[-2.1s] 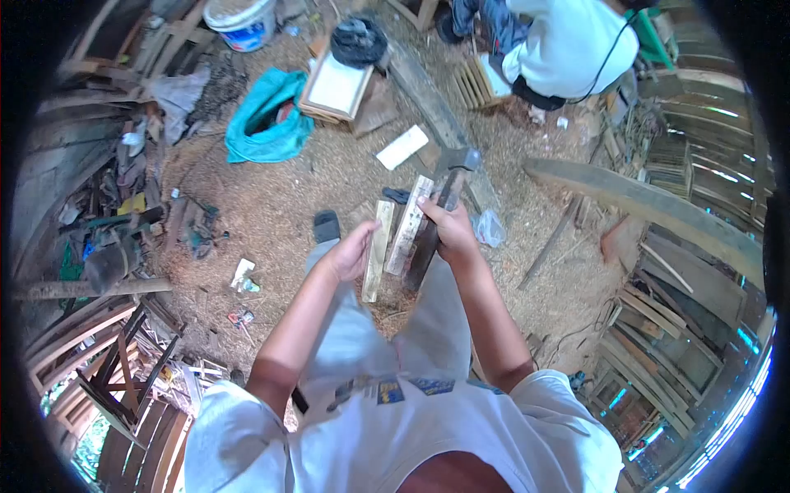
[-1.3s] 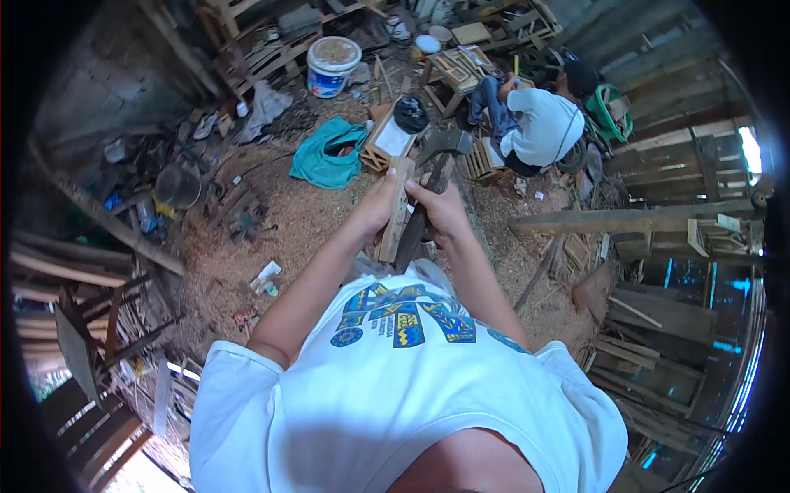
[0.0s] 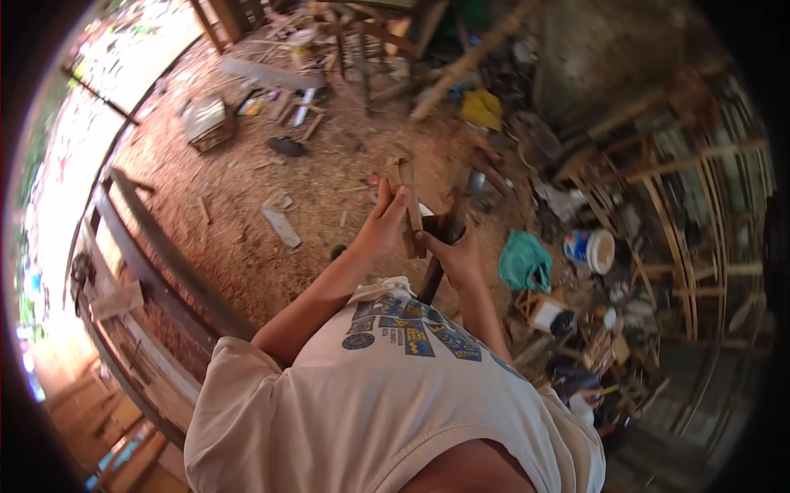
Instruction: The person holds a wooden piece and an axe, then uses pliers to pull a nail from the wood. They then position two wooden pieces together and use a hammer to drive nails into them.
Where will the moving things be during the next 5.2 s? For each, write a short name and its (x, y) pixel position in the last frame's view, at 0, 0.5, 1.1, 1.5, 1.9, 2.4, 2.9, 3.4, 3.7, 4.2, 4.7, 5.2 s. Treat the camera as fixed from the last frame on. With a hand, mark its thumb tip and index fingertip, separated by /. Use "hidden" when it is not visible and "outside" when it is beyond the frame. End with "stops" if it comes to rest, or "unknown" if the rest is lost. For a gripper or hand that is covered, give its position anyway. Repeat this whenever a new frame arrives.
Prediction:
short pale wooden piece: (406, 207) (238, 155) (173, 206) (149, 181) (132, 119) (146, 87) (184, 39) (209, 15) (226, 16) (254, 51) (260, 63) (259, 63)
axe with dark handle: (444, 244) (291, 132) (248, 91) (201, 78) (186, 69) (201, 36) (224, 33) (234, 38) (219, 35) (236, 60) (254, 76) (249, 64)
claw hammer: hidden (252, 126) (237, 89) (195, 79) (186, 63) (197, 36) (210, 37) (224, 39) (223, 29) (238, 56) (248, 73) hidden
left hand: (400, 185)/(394, 168) (224, 134)/(237, 134) (156, 204)/(165, 199) (137, 180)/(143, 175) (127, 113)/(132, 112) (140, 83)/(146, 81) (180, 40)/(180, 37) (206, 17)/(210, 13) (224, 15)/(228, 15) (251, 45)/(254, 50) (263, 54)/(263, 54) (261, 50)/(263, 54)
right hand: (418, 234)/(431, 223) (267, 143)/(277, 133) (234, 85)/(235, 92) (191, 72)/(196, 78) (184, 60)/(185, 64) (196, 34)/(195, 38) (225, 28)/(222, 32) (243, 31)/(240, 33) (231, 28)/(229, 30) (236, 57)/(240, 60) (251, 75)/(252, 77) (245, 65)/(248, 66)

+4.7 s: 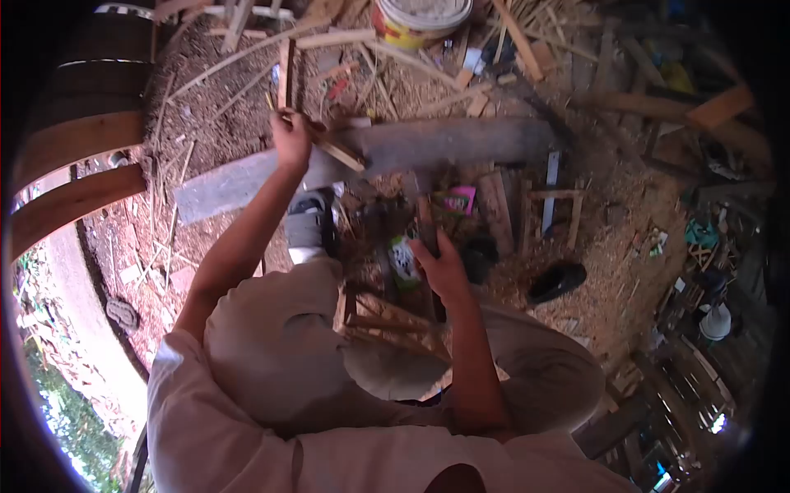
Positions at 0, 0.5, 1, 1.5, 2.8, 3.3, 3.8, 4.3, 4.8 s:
short pale wooden piece: (323, 141) (308, 140) (313, 145) (314, 147) (317, 149) (315, 148) (317, 149) (316, 149) (294, 140)
axe with dark handle: (427, 232) (354, 207) (340, 180) (331, 171) (341, 167) (329, 167) (332, 164) (341, 168) (342, 177)
left hand: (299, 108)/(294, 107) (271, 100)/(284, 103) (273, 98)/(286, 101) (273, 99)/(282, 103) (276, 98)/(288, 101) (273, 99)/(286, 104) (274, 98)/(286, 101) (280, 95)/(288, 104) (274, 98)/(281, 112)
right hand: (414, 240)/(414, 235) (348, 224)/(351, 212) (338, 193)/(346, 180) (328, 182)/(338, 170) (335, 185)/(347, 192) (327, 173)/(341, 184) (330, 176)/(343, 188) (329, 187)/(343, 198) (336, 191)/(350, 192)

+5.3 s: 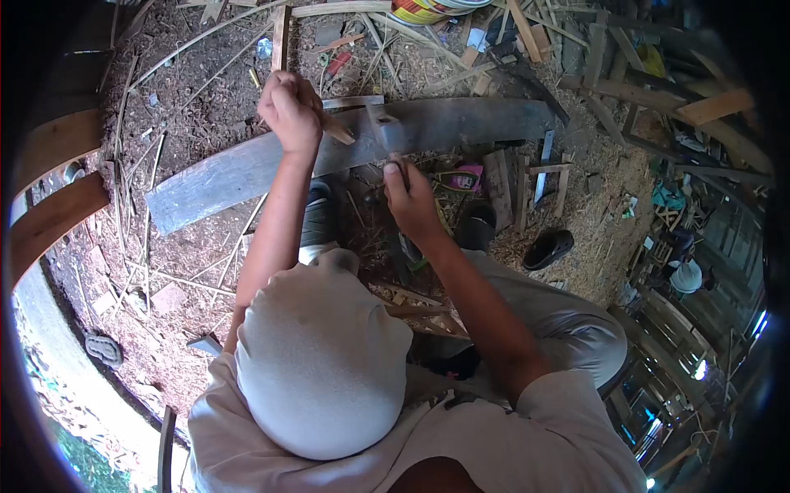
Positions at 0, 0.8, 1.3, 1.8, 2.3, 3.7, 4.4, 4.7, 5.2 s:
short pale wooden piece: (327, 122) (336, 122) (336, 118) (344, 123) (333, 114) (342, 129) (340, 155) (301, 142) (314, 106)
axe with dark handle: (393, 150) (380, 143) (381, 139) (408, 149) (395, 150) (441, 143) (427, 168) (402, 167) (397, 151)
left hand: (285, 77)/(299, 85) (307, 60)/(322, 73) (306, 58)/(322, 69) (328, 55)/(341, 69) (306, 42)/(322, 56) (296, 108)/(298, 107) (323, 166)/(323, 139) (291, 146)/(297, 100) (300, 41)/(294, 47)
right hand: (387, 164)/(383, 167) (379, 142)/(378, 170) (376, 141)/(373, 164) (417, 127)/(403, 164) (401, 138)/(392, 170) (431, 146)/(452, 143) (416, 178)/(420, 173) (387, 189)/(399, 173) (384, 166)/(397, 145)

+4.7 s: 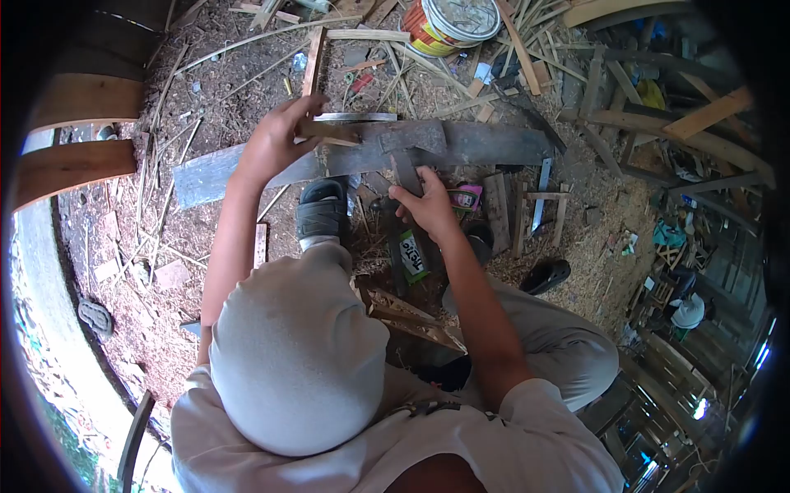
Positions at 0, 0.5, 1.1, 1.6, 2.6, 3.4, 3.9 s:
short pale wooden piece: (325, 131) (338, 111) (338, 112) (340, 115) (330, 118) (338, 109) (341, 108)
axe with dark handle: (406, 170) (403, 158) (375, 140) (373, 139) (381, 137) stops
left hand: (316, 134)/(327, 96) (333, 55)/(328, 59) (328, 61)/(324, 64) (329, 63)/(326, 66) (319, 83)/(318, 87) (332, 62)/(326, 59) (340, 60)/(333, 57)
right hand: (392, 187)/(404, 176) (391, 171)/(404, 154) (378, 163)/(385, 136) (377, 166)/(383, 139) (377, 161)/(390, 139) (373, 158)/(385, 137) (372, 155)/(384, 131)

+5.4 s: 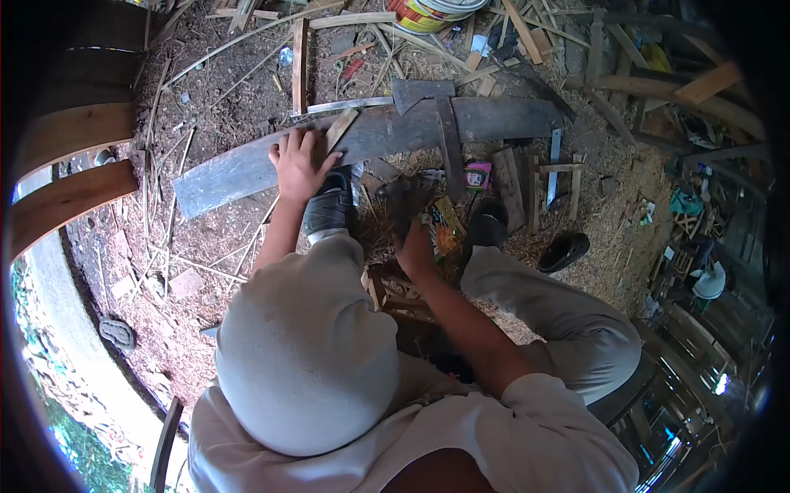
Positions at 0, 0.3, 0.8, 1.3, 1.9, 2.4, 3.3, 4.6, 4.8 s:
short pale wooden piece: (331, 136) (346, 147) (340, 143) stops
claw hammer: (404, 210) (407, 206) (425, 165) (422, 139) (421, 133) (416, 135) (400, 144) (426, 140) (409, 138)
left hand: (333, 149)/(320, 130) (343, 153)/(342, 133) (343, 99)/(321, 85) (339, 98)/(322, 84) (339, 100)/(322, 88) (339, 102)/(326, 95) stops
right hand: (398, 233)/(414, 219) (405, 227)/(415, 214) (407, 196)/(413, 187) (430, 150)/(415, 153) (428, 133)/(416, 152) (415, 154)/(425, 157) (397, 164)/(408, 160) (410, 163)/(420, 158) (404, 157)/(415, 152)

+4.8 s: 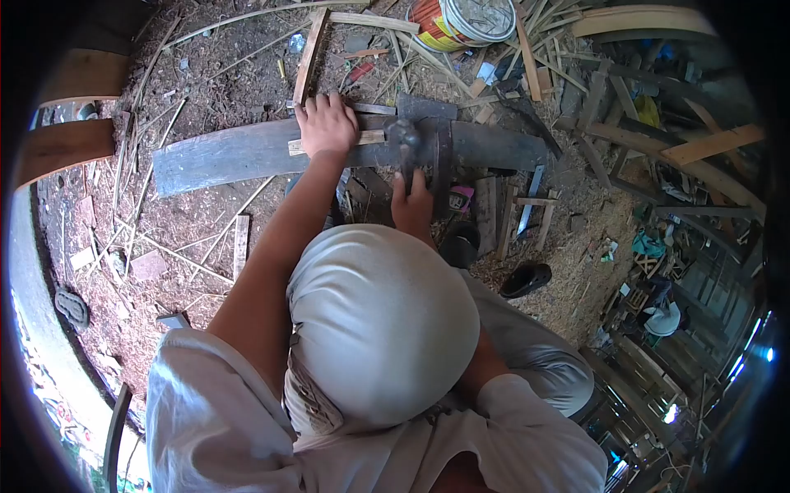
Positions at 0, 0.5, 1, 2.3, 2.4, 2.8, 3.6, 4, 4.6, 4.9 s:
short pale wooden piece: (337, 142) (339, 141) (367, 139) (441, 155) (487, 222) hidden (479, 211) (454, 211) (509, 202) (561, 153)
claw hammer: (406, 154) (422, 173) (399, 207) (394, 216) (391, 211) (402, 251) stops
left hand: (346, 104)/(334, 97) (361, 116)/(347, 104) (365, 140)/(358, 128) (437, 179)/(424, 141) (470, 248)/(512, 185) unknown
right hand: (399, 172)/(409, 169) (410, 190)/(410, 191) (395, 223)/(399, 222) (407, 230)/(415, 219) (410, 244)/(414, 227) (464, 290)/(465, 255) (451, 216)/(455, 214) (453, 215)/(461, 196) (424, 223)/(432, 217) (492, 210)/(496, 201)

